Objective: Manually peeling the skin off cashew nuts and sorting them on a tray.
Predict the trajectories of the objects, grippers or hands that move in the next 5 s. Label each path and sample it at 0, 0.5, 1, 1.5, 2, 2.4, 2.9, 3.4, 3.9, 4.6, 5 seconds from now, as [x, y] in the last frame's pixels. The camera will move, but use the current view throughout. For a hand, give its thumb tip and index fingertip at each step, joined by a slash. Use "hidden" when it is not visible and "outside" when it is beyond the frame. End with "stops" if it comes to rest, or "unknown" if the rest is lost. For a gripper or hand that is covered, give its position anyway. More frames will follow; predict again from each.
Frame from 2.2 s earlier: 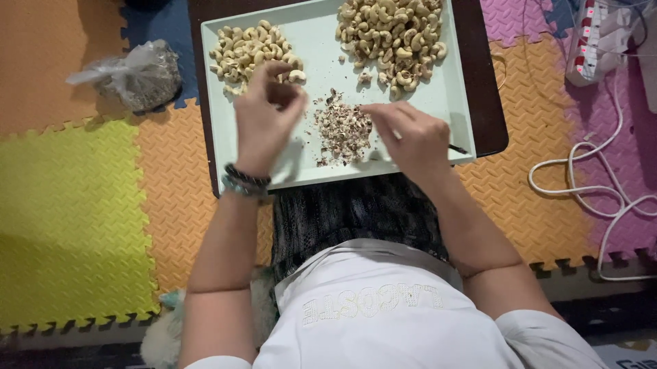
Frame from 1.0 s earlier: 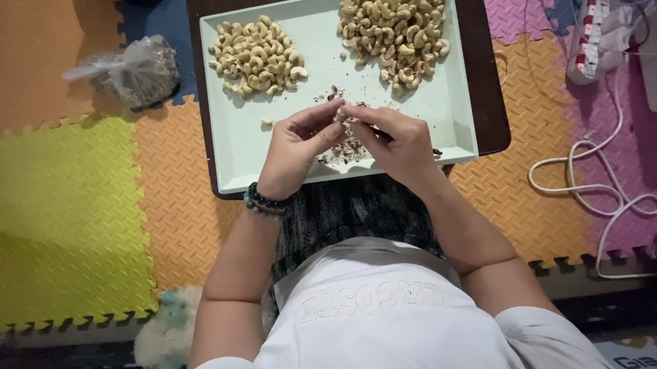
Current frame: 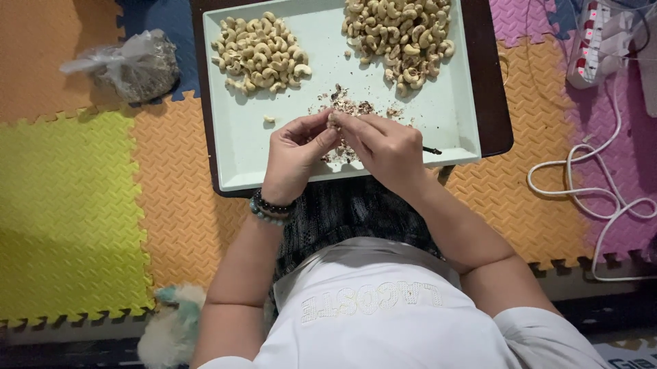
left hand: [336, 131]/[330, 111] [333, 132]/[327, 121] [328, 125]/[324, 110] [320, 117]/[326, 111] [332, 129]/[325, 109] [333, 132]/[325, 112] [333, 136]/[327, 120] [330, 133]/[326, 117] [329, 133]/[326, 121] [329, 129]/[325, 114] [322, 124]/[324, 120]

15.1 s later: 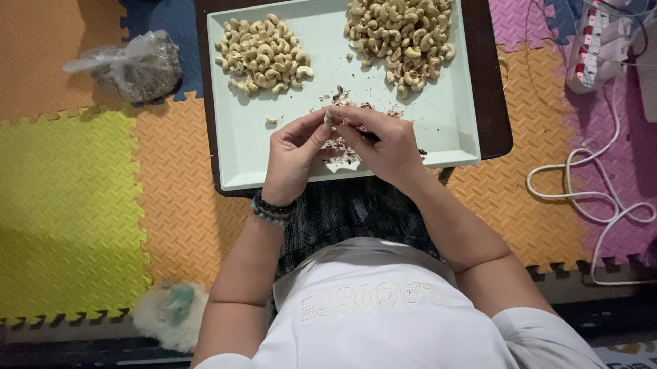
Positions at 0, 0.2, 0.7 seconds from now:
small black-handled knife: [372, 136] [371, 136] [386, 135]

